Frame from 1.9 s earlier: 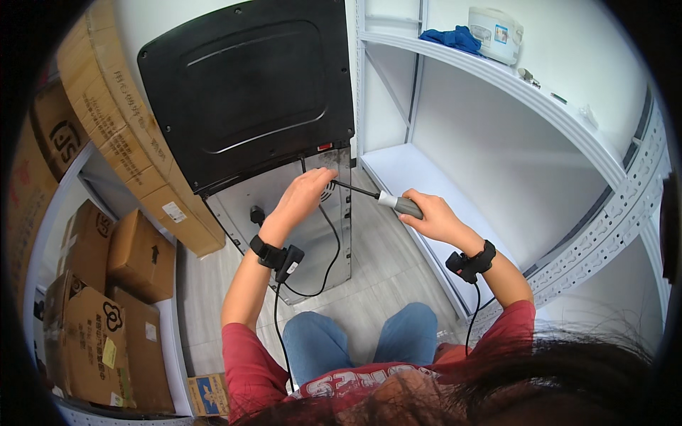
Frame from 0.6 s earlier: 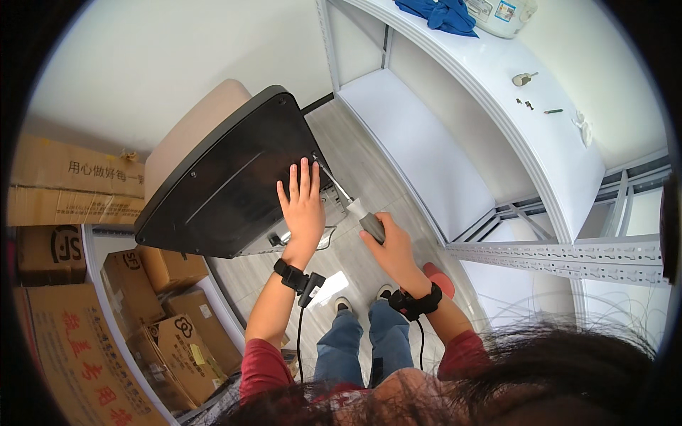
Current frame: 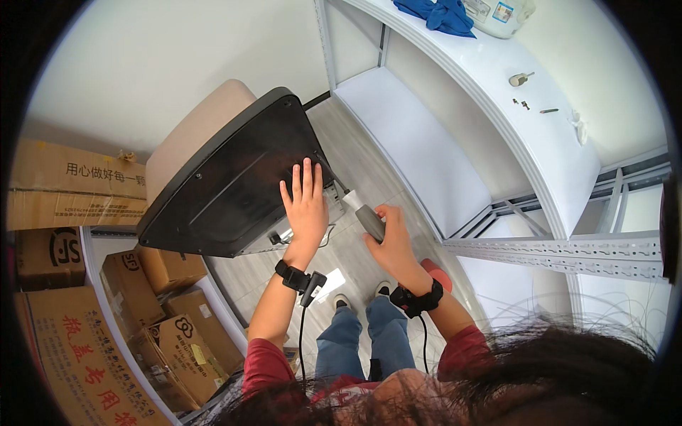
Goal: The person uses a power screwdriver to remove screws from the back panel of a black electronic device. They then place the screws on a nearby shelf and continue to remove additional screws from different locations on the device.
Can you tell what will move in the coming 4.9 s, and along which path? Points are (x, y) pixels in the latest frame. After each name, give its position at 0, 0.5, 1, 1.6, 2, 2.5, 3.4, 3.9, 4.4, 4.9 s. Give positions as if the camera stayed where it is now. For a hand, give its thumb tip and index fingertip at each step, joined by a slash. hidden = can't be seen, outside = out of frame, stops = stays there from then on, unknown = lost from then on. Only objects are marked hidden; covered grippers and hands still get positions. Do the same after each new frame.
gray and white handled screwdriver: (351, 197) (357, 200) (349, 184) (345, 184) (358, 186) (349, 192) (355, 194) (354, 191) stops
left hand: (319, 197)/(317, 165) (356, 207)/(365, 181) (305, 163)/(287, 127) (289, 149)/(269, 107) (292, 152)/(273, 111) (296, 149)/(277, 108) unknown
right hand: (366, 231)/(379, 205) (365, 224)/(376, 204) (369, 223)/(380, 203) (360, 227)/(380, 210) (378, 220)/(392, 202) (365, 226)/(381, 215) (375, 228)/(392, 214) (373, 227)/(390, 212) (376, 223)/(392, 205) (376, 226)/(391, 202)

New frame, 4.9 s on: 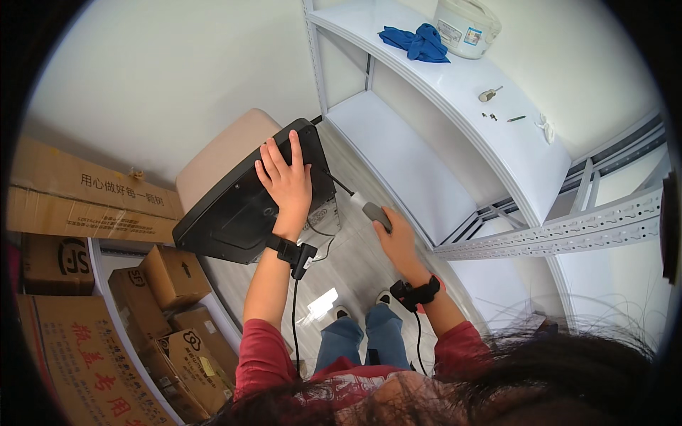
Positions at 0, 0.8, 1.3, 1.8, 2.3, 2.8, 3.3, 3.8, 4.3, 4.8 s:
gray and white handled screwdriver: (357, 198) (368, 205) (370, 213) (408, 189) (493, 131) (499, 126) (495, 122) stops
left hand: (306, 166)/(295, 132) (307, 168)/(296, 134) (318, 198)/(317, 169) (394, 208)/(407, 175) (460, 133)/(465, 121) (474, 123)/(475, 116) (474, 120)/(477, 118) (476, 124)/(476, 121) (476, 126)/(477, 122) (482, 123)/(482, 118)
right hand: (372, 228)/(384, 207) (386, 224)/(392, 217) (387, 233)/(394, 225) (405, 227)/(431, 199) (482, 154)/(489, 150) (489, 145)/(495, 142) (487, 141)/(493, 139) stops

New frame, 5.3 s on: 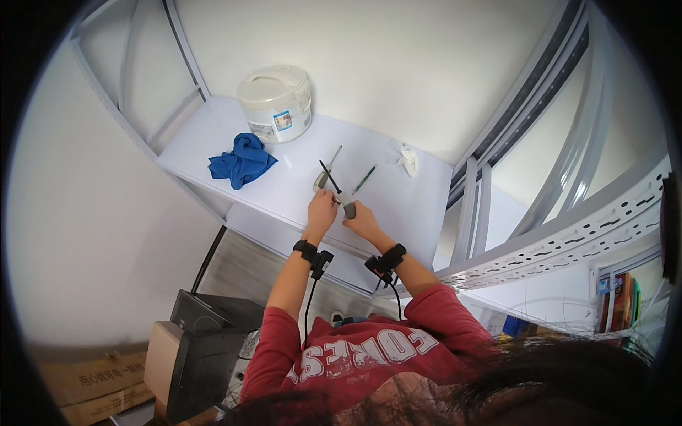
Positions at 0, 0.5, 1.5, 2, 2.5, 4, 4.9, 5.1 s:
gray and white handled screwdriver: (342, 196) (345, 198) (265, 357) (269, 404) (273, 405) (274, 406) (260, 404) (260, 403)
small black screw: hidden hidden (221, 349) (227, 396) (233, 397) (247, 397) (234, 391) (233, 390)
left hand: (334, 203)/(332, 201) (328, 196)/(326, 195) (214, 353)/(217, 349) (218, 397)/(222, 395) (226, 397)/(230, 395) (247, 398)/(246, 393) (249, 393)/(243, 388) (249, 392)/(242, 388)
right hand: (342, 222)/(350, 211) (344, 223)/(353, 211) (279, 372)/(281, 357) (284, 414)/(284, 401) (288, 414)/(288, 401) (285, 414)/(284, 406) (270, 414)/(270, 404) (270, 414)/(269, 404)

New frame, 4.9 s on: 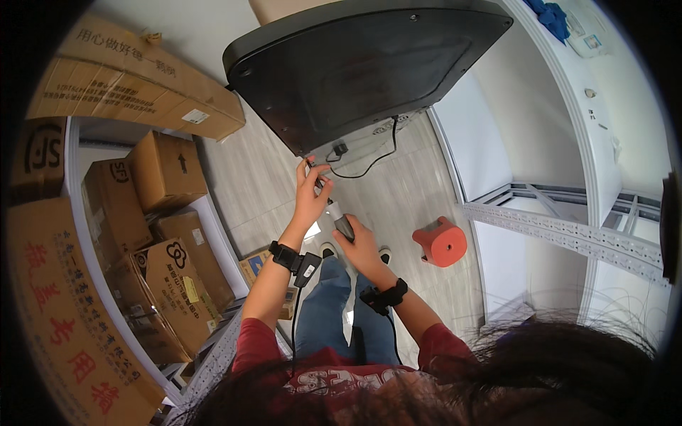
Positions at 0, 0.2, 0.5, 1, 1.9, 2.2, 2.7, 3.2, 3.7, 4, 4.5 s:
left hand: (329, 181)/(330, 167) (330, 180)/(330, 166) (329, 180)/(329, 166) (328, 180)/(327, 166) (322, 207)/(328, 191) (335, 219)/(345, 204) (332, 215)/(343, 202) (331, 220)/(340, 205) (334, 219)/(344, 204) (332, 213)/(343, 198) (338, 217)/(347, 200)
right hand: (334, 232)/(342, 218) (335, 231)/(344, 217) (336, 231)/(343, 218) (335, 231)/(343, 217) (337, 231)/(351, 212) (339, 231)/(352, 211) (341, 237)/(355, 219) (340, 236)/(350, 223) (341, 231)/(356, 215) (340, 233)/(355, 216) (344, 233)/(362, 214)

